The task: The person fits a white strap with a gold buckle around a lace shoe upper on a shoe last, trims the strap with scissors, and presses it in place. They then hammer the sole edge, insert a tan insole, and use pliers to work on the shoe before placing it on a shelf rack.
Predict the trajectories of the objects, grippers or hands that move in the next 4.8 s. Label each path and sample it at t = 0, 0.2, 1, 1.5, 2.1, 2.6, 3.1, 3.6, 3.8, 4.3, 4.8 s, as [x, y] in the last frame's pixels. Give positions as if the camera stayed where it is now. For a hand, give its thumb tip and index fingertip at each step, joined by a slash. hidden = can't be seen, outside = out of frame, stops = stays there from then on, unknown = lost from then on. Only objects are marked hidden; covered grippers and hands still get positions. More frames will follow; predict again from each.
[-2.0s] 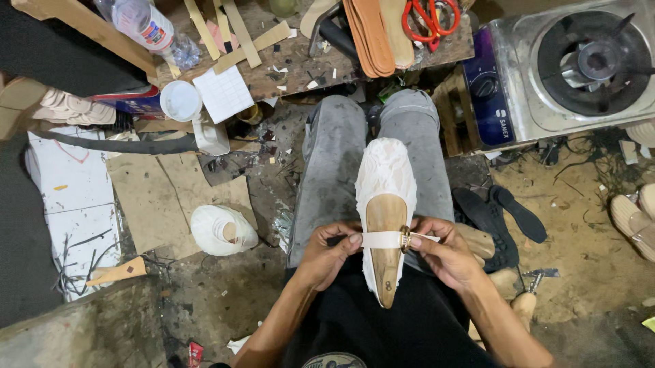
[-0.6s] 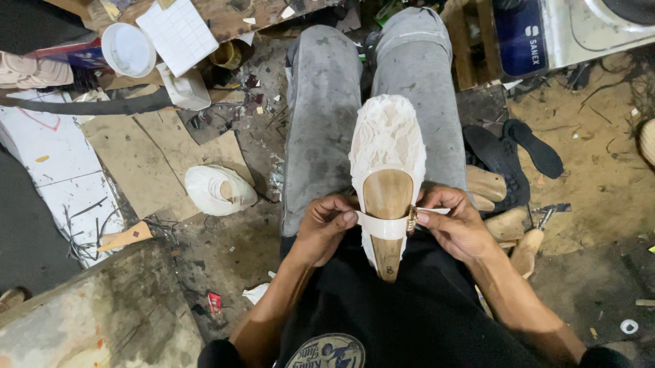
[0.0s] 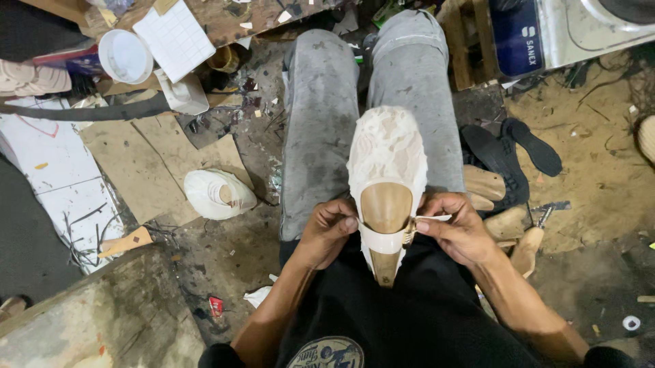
white lace shoe upper on wooden last: [387, 186] [374, 192] [391, 191] [388, 191] [412, 197] [393, 202] [380, 204] [372, 211] [377, 213] [386, 213] [421, 241]
white strap with gold buckle: [392, 241] [381, 242] [396, 247] [395, 247] [407, 253] [395, 261] [385, 261] [381, 270] [385, 276] [388, 280] [396, 306]
left hand: [355, 220]/[357, 222] [349, 220]/[361, 215] [360, 222]/[362, 223] [356, 221]/[356, 225] [358, 228]/[358, 227] [354, 230]/[355, 228] [350, 232]/[365, 223] [348, 237]/[361, 224] [354, 233]/[366, 224] [373, 228]/[381, 217] [376, 226]/[398, 221]
right hand: [419, 225]/[425, 224] [418, 231]/[422, 228] [427, 229]/[432, 228] [429, 231]/[433, 228] [436, 232]/[423, 210] [423, 238]/[426, 234] [418, 241]/[426, 240] [417, 248]/[425, 243] [420, 243]/[423, 236] [409, 241]/[402, 227] [408, 200]/[387, 212]

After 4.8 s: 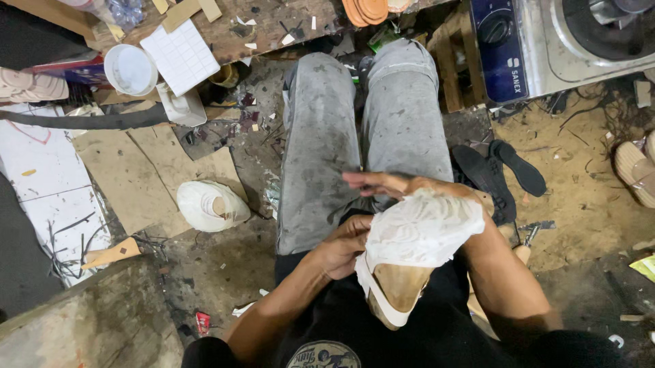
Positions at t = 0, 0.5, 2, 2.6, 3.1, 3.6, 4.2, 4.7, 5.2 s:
white lace shoe upper on wooden last: [414, 250] [399, 77] [361, 91] [335, 116] [318, 110] [338, 78] [336, 26] [330, 32] [344, 46]
white strap with gold buckle: [391, 313] [361, 100] [338, 99] [327, 102] [313, 106] [313, 83] [311, 39] [301, 45] [310, 59]
left hand: [373, 236]/[393, 231] [360, 93]/[352, 88] [330, 135]/[311, 93] [328, 144]/[301, 95] [321, 133]/[292, 74] [320, 116]/[299, 61] [318, 75]/[294, 9] [311, 86]/[285, 17] [320, 95]/[296, 31]
right hand: [404, 211]/[384, 222] [466, 84]/[480, 79] [349, 142]/[344, 128] [339, 110]/[330, 99] [323, 102]/[311, 95] outside outside outside outside

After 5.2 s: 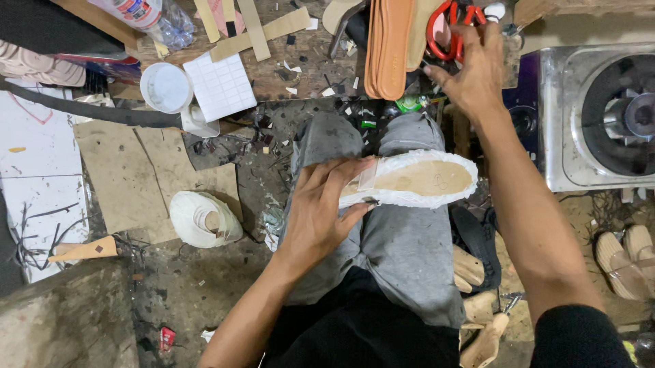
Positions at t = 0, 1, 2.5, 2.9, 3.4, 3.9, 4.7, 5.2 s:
white lace shoe upper on wooden last: [406, 180] [405, 177] [400, 188] [390, 210] [387, 233] [375, 228] [374, 236] [379, 219]
white strap with gold buckle: [367, 179] [367, 174] [363, 182] [362, 235] [368, 261] hidden hidden hidden
red-handled scissors: [455, 26] [493, 19] [479, 17] stops
pink heel template: [441, 28] hidden hidden hidden [438, 314] [357, 237] [328, 238] [329, 224]
black and clear pen: hidden hidden [454, 53] [508, 120] [395, 330] stops
left hand: [368, 211]/[364, 160] [364, 209]/[365, 169] [365, 216]/[360, 167] [355, 245]/[355, 187] [347, 260]/[331, 209] [332, 249]/[319, 195] [335, 259]/[327, 208] [335, 248]/[325, 203]
right hand: [443, 70]/[457, 34] [436, 28]/[442, 13] [452, 67]/[463, 54] [534, 158]/[531, 157] [421, 324]/[422, 260] [363, 267]/[353, 239] [344, 265]/[333, 214] [391, 278]/[387, 262]

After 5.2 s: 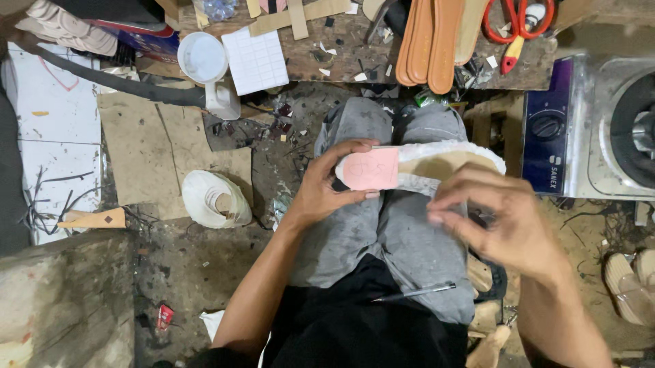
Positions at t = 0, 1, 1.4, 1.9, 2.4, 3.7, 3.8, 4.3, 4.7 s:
white lace shoe upper on wooden last: [420, 169] [429, 173] [427, 177] [430, 176] [428, 175] [419, 160] [415, 156] [362, 93] [372, 92]
white strap with gold buckle: [386, 179] [386, 179] [386, 179] [386, 179] [386, 179] [386, 179] [386, 179] [386, 179] [407, 191]
pink heel template: [369, 170] [368, 166] [369, 166] [369, 168] [370, 168] [378, 30] [361, 32] stops
black and clear pen: [414, 293] [490, 189] [474, 195] [460, 194] [448, 191] [360, 35] [332, 29] stops
left hand: [371, 197]/[367, 150] [381, 203]/[380, 155] [379, 204]/[378, 155] [381, 206]/[379, 156] [378, 204]/[377, 154] [371, 183]/[364, 134] [368, 174]/[356, 128] [304, 124]/[288, 112] [326, 108]/[302, 95]
right hand: [430, 222]/[428, 206] [488, 196]/[496, 185] [483, 195]/[473, 171] [447, 194]/[438, 185] [433, 188]/[426, 181] [387, 27]/outside [406, 22]/outside [420, 177]/[424, 180] [396, 168]/[400, 170]

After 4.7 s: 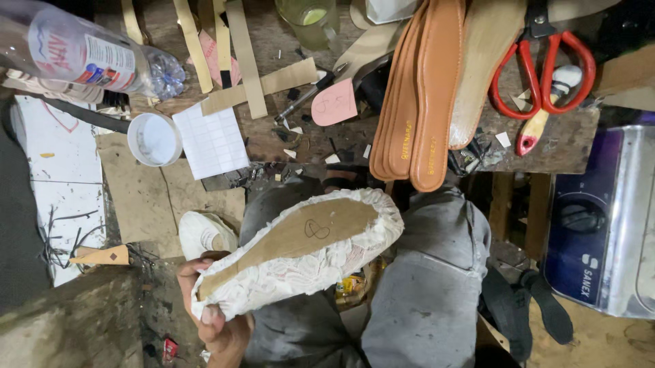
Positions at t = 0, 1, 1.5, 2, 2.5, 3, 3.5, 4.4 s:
white lace shoe upper on wooden last: [299, 250] outside outside outside outside stops
white strap with gold buckle: [388, 275] outside outside outside outside outside outside outside
left hand: [214, 312]/[205, 263] outside outside outside outside outside outside outside
right hand: [376, 260]/[382, 259] outside outside outside outside outside outside [518, 153]/[537, 147]

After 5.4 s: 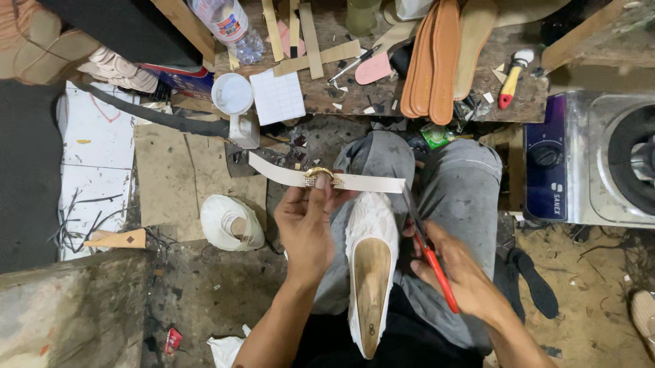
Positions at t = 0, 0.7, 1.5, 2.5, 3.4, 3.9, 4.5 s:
white strap with gold buckle: [320, 180] [344, 191] [345, 192] [345, 192] [274, 206] [330, 201] [381, 277]
red-handled scissors: [428, 250] [425, 243] [430, 241] [439, 241] [517, 59] [509, 62] [509, 62]
left hand: [319, 180]/[327, 170] [349, 195]/[359, 188] [350, 196]/[359, 189] [351, 195]/[360, 190] [268, 209]/[277, 209] [328, 207]/[341, 199] [313, 263]/[326, 268]
right hand: [414, 267]/[411, 235] [404, 258]/[420, 257] [409, 265]/[428, 257] [437, 266]/[429, 256] [504, 69]/[526, 68] [424, 185]/[414, 167] [439, 274]/[437, 276]

